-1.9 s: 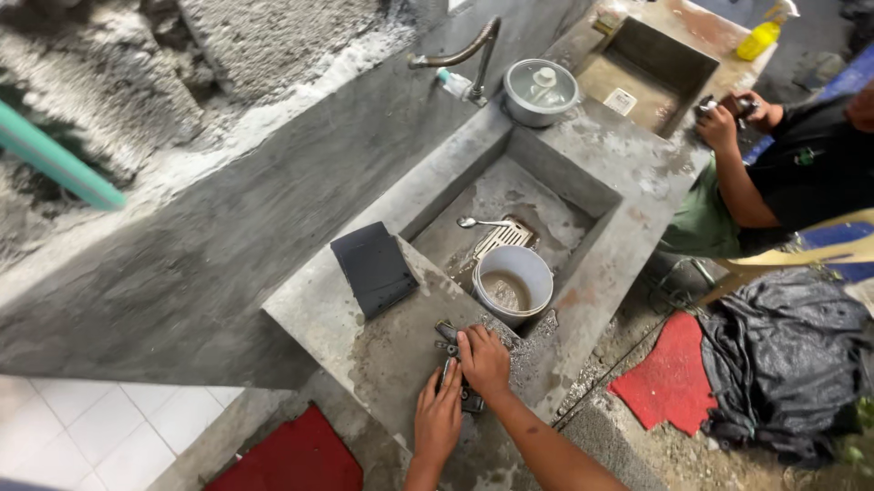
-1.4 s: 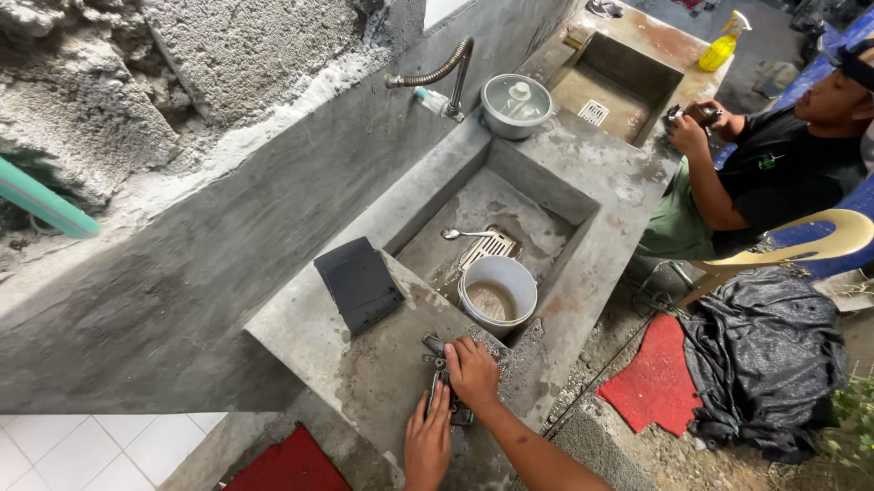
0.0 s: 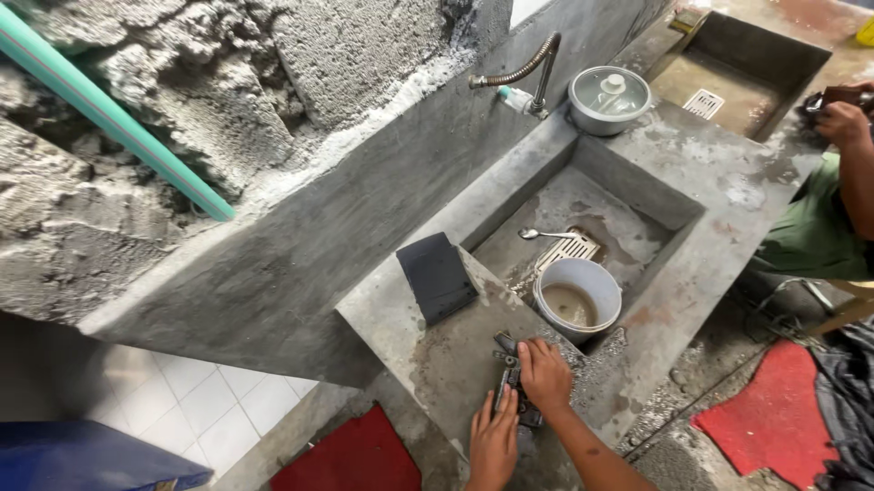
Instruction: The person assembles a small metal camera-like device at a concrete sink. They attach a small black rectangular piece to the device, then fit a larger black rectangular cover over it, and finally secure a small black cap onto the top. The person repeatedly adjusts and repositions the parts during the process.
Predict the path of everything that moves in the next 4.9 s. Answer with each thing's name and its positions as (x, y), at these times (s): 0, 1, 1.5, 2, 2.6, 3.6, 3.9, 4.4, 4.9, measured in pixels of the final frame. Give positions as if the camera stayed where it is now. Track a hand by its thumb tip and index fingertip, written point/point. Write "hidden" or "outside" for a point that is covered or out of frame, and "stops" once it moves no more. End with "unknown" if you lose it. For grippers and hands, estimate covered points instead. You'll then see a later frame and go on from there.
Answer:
left hand: (516, 412)/(514, 384) (516, 412)/(515, 386) (515, 416)/(516, 387) (519, 420)/(520, 392) (525, 417)/(526, 390) (515, 420)/(507, 393) (507, 389)/(500, 370) (567, 354)/(545, 336) (555, 355)/(544, 352)
right hand: (522, 346)/(522, 344) (523, 348)/(522, 347) (526, 347)/(525, 346) (529, 348)/(526, 346) (532, 347)/(530, 345) (527, 347)/(524, 345) (524, 355)/(521, 344) (563, 318)/(553, 318) (564, 335)/(561, 336)

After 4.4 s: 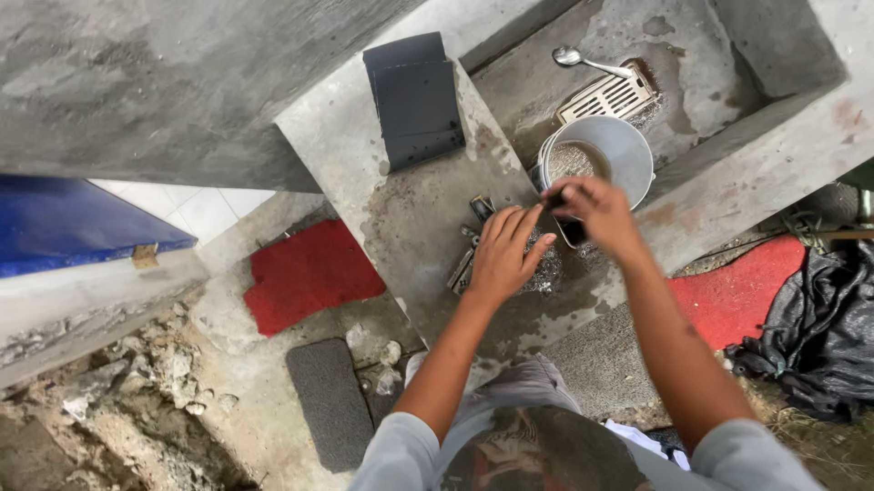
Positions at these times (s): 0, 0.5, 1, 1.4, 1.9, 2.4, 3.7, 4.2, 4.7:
dark metal device: (477, 250) (477, 248) (479, 242) (484, 230) (486, 235) (494, 237) stops
small folded black piece: (564, 215) (553, 215) (540, 215) (511, 251) (615, 187) hidden (552, 214) (552, 211) (538, 218)
left hand: (551, 240)/(534, 212) (537, 236)/(526, 229) (526, 230)/(525, 216) (523, 248)/(524, 220) (530, 257)/(514, 215) (531, 252)/(513, 224) (522, 234)/(518, 213) (522, 233)/(517, 214) (531, 246)/(502, 215)
right hand: (565, 189)/(555, 185) (562, 197)/(558, 197) (542, 215)/(531, 212) (519, 261)/(503, 247) (614, 187)/(605, 172) (565, 198)/(569, 193) (558, 215)/(543, 199) (555, 216)/(542, 201) (572, 182)/(572, 176)

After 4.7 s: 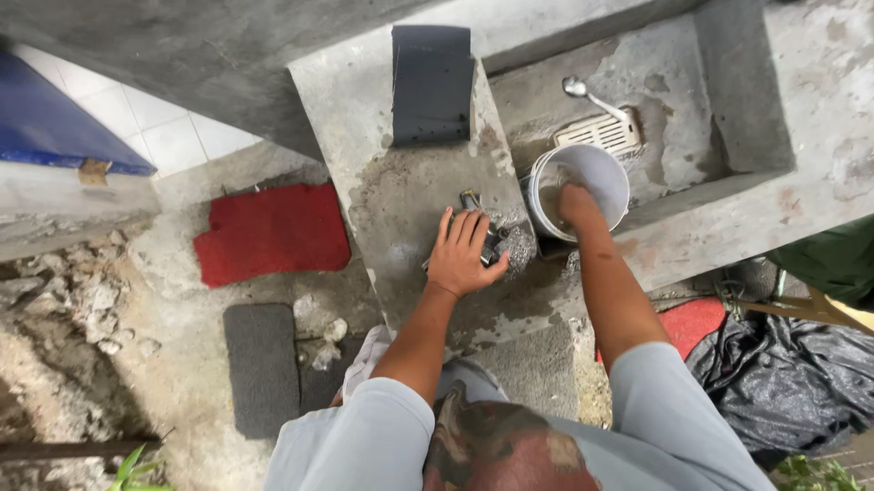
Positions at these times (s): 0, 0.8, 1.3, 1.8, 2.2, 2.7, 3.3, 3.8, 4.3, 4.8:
dark metal device: (475, 233) (483, 232) (479, 234) (464, 249) (467, 240) (470, 235) (461, 244) (453, 244) (458, 248) (462, 249)
small folded black piece: (518, 226) (497, 232) (491, 231) hidden hidden hidden hidden hidden (472, 278) (502, 268)
left hand: (504, 251)/(484, 216) (482, 234)/(491, 208) (479, 226)/(488, 205) (427, 237)/(443, 219) (236, 357)/(227, 359) (237, 384)/(251, 380) (249, 296)/(249, 286) (399, 278)/(388, 242) (466, 289)/(430, 230) (474, 289)/(428, 224)
right hand: (551, 202)/(552, 198) (476, 271)/(482, 244) (464, 267)/(486, 239) (461, 264)/(489, 239) (457, 257)/(490, 235) (460, 255)/(497, 233) (443, 271)/(478, 246) (444, 272)/(467, 241) (482, 279)/(486, 259) (497, 256)/(510, 246)

